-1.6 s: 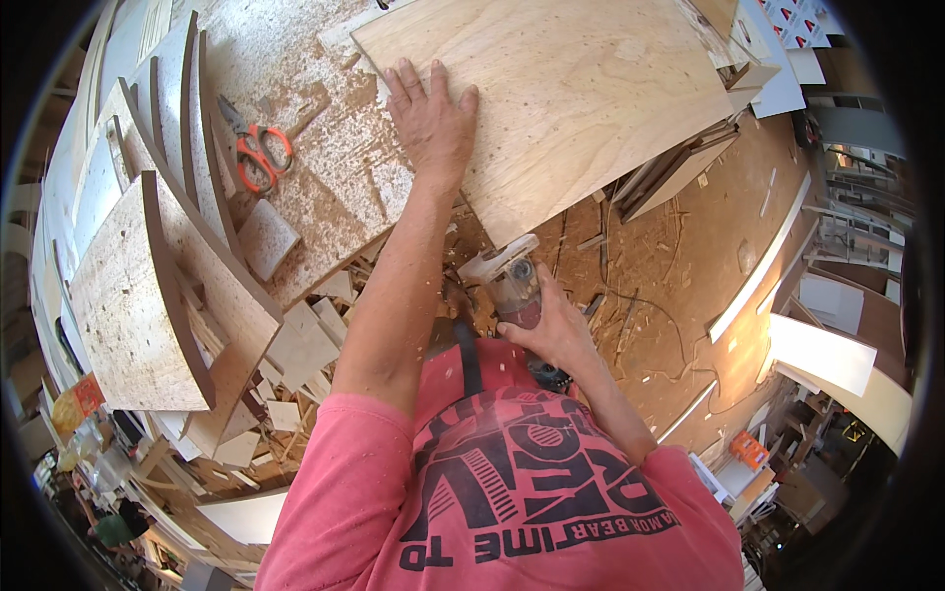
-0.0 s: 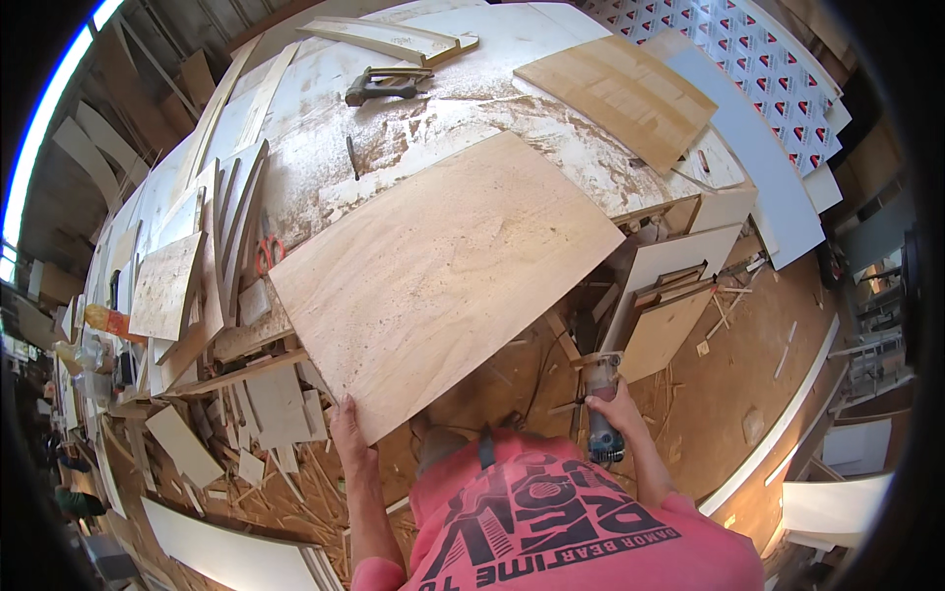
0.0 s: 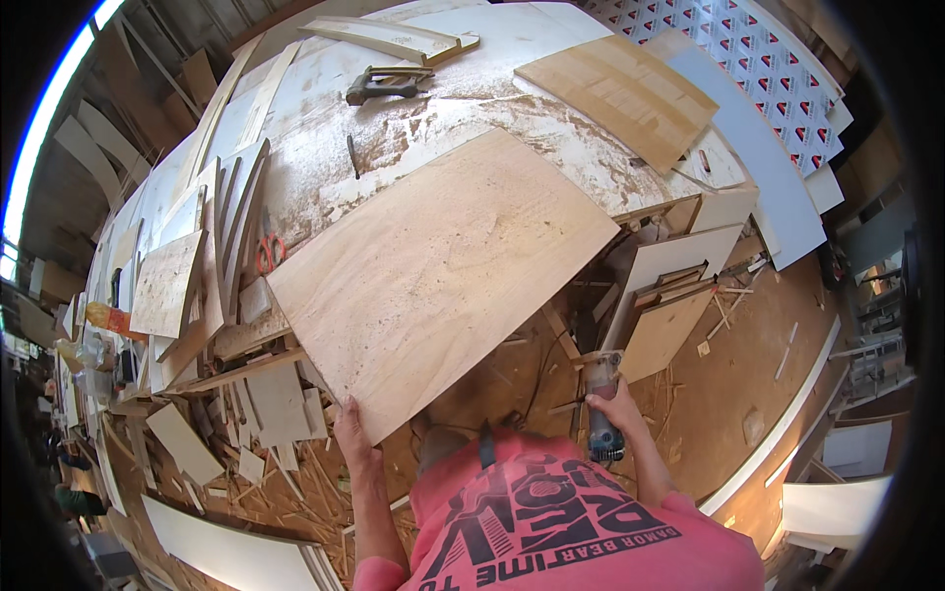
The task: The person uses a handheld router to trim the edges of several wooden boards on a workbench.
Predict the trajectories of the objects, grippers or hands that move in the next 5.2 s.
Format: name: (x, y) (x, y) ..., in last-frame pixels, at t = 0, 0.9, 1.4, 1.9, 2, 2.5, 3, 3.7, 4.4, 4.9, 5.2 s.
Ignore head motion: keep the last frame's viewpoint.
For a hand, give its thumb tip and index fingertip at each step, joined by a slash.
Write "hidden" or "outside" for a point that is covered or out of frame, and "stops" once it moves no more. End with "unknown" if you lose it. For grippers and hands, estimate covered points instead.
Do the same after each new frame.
plywood board with one white face: (437, 269) (533, 241) (514, 250) (515, 252) (516, 253) (517, 258) (514, 260) (513, 263) (517, 256) (464, 197) (425, 148)
handheld trim router: (602, 402) (629, 421) (609, 415) (608, 414) (606, 415) (590, 418) (526, 424) (458, 419) (428, 413) (518, 445) (560, 422)
left hand: (347, 397)/(354, 387) (557, 358)/(555, 369) (410, 307)/(403, 310) (414, 308)/(412, 314) (417, 313)/(414, 318) (430, 322)/(428, 326) (447, 327)/(448, 330) (454, 331)/(460, 334) (450, 327)/(455, 331) (346, 229)/(358, 230) (313, 156)/(319, 153)
right hand: (588, 400)/(615, 374) (614, 425)/(646, 399) (595, 423)/(632, 388) (592, 422)/(636, 388) (590, 421)/(634, 390) (572, 423)/(621, 392) (506, 430)/(563, 399) (433, 434)/(494, 409) (406, 437)/(462, 407) (489, 453)/(556, 425) (537, 422)/(587, 393)

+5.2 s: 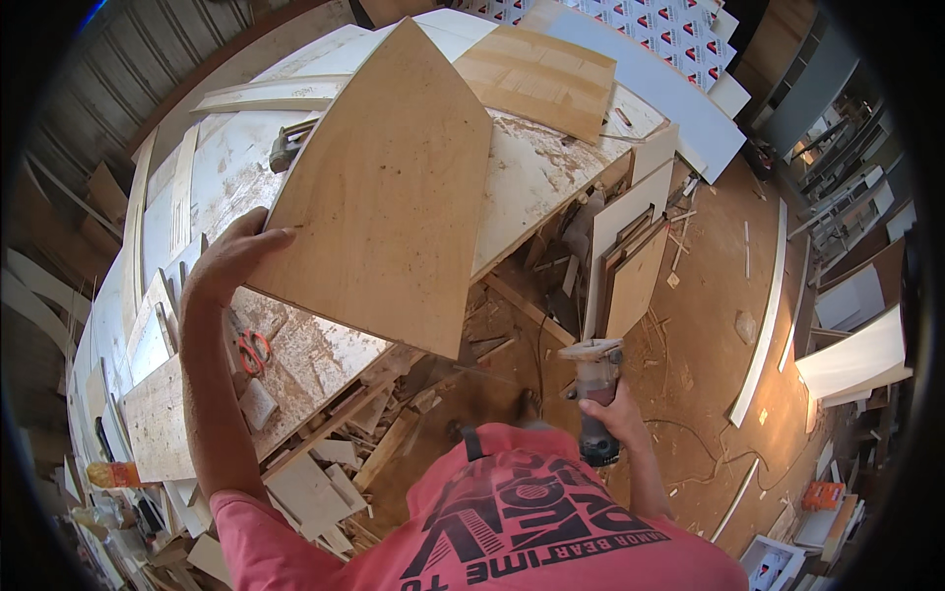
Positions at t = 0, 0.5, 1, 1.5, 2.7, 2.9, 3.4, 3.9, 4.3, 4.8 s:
plywood board with one white face: (387, 192) (465, 209) (442, 272) (458, 267) hidden hidden (457, 269) (441, 286) stops
handheld trim router: (598, 396) (628, 350) (633, 361) (623, 330) (622, 308) (618, 312) (591, 330) (607, 325) (596, 321) (568, 338)
left hand: (286, 235)/(285, 230) (363, 363)/(383, 321) (365, 422)/(371, 387) (434, 308)/(417, 281) unknown
right hand: (580, 405)/(607, 361) (619, 355)/(631, 325) (624, 363)/(640, 341) (618, 332)/(626, 309) (616, 319)/(622, 286) (613, 323)/(620, 288) (587, 346)/(598, 305) (597, 333)/(610, 293) (586, 332)/(598, 289) (559, 352)/(569, 303)

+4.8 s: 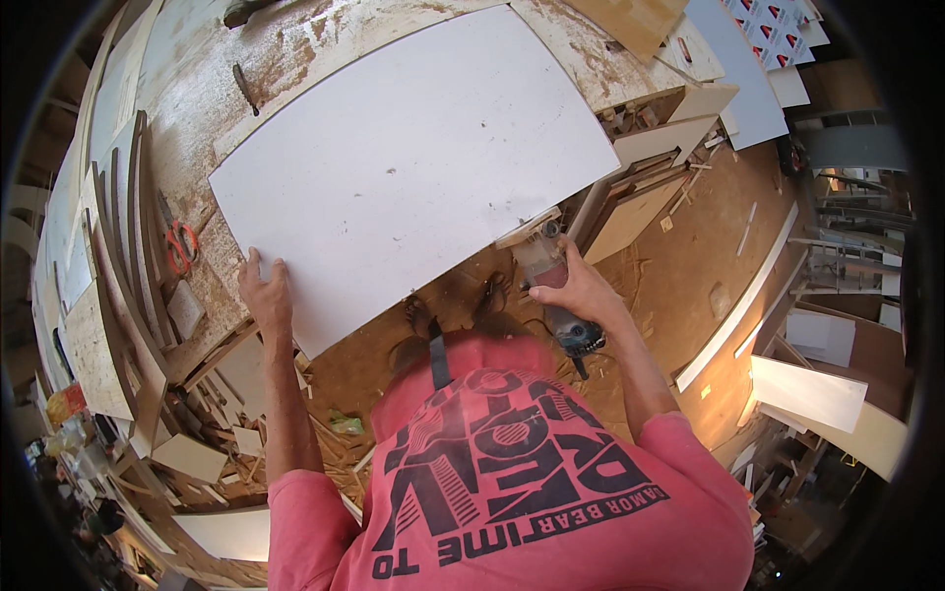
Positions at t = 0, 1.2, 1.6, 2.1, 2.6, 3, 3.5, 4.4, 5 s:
plywood board with one white face: (409, 167) (408, 163) (407, 178) (397, 195) (396, 197) (399, 180) (370, 195) (476, 139) (452, 141)
handheld trim router: (549, 278) (520, 291) (506, 312) (451, 362) (407, 393) (443, 392) (555, 358) (641, 302) (643, 267)
left hand: (277, 262)/(251, 249) (295, 311)/(305, 317) (322, 314)/(335, 315) (344, 309)/(358, 307) (349, 307)/(361, 304) (331, 280)/(348, 274) (302, 329)/(304, 299) (560, 255)/(566, 263) (391, 271)/(375, 265)
right hand: (535, 295)/(561, 234) (505, 315)/(533, 249) (494, 336)/(516, 266) (442, 392)/(465, 318) (405, 423)/(428, 357) (427, 424)/(471, 361) (538, 364)/(572, 322) (633, 313)/(650, 271) (633, 276)/(646, 228)

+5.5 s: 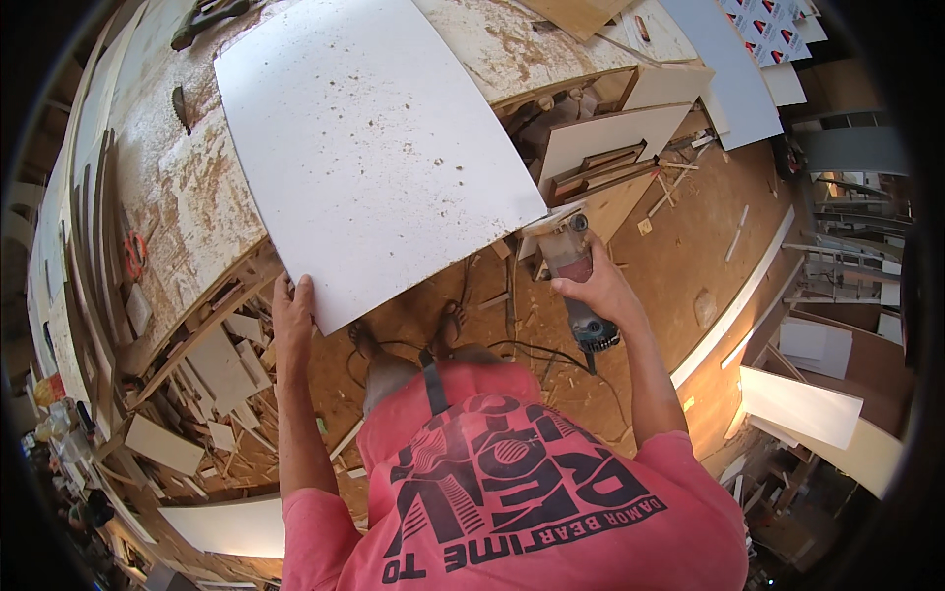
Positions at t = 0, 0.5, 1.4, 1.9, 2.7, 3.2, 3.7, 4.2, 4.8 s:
plywood board with one white face: (365, 148) (364, 147) (373, 141) (364, 144) (380, 122) (396, 120) (353, 152) (391, 126) (375, 142)
handheld trim router: (573, 272) (561, 274) (436, 341) (389, 365) (559, 329) (612, 289) (611, 275) (620, 232) (615, 183)
left hand: (304, 277)/(301, 268) (310, 276)/(306, 270) (347, 266)/(347, 263) (342, 264)/(344, 263) (320, 183)/(360, 187) (388, 196)/(392, 181) (416, 221)/(429, 212) (474, 212)/(485, 219) (243, 295)/(230, 298)
right hand: (557, 285)/(584, 228) (545, 290)/(570, 231) (425, 372)/(461, 303) (376, 397)/(418, 332) (545, 326)/(566, 297) (604, 275)/(612, 249) (603, 264)/(610, 240) (610, 233)/(627, 197) (606, 190)/(622, 148)

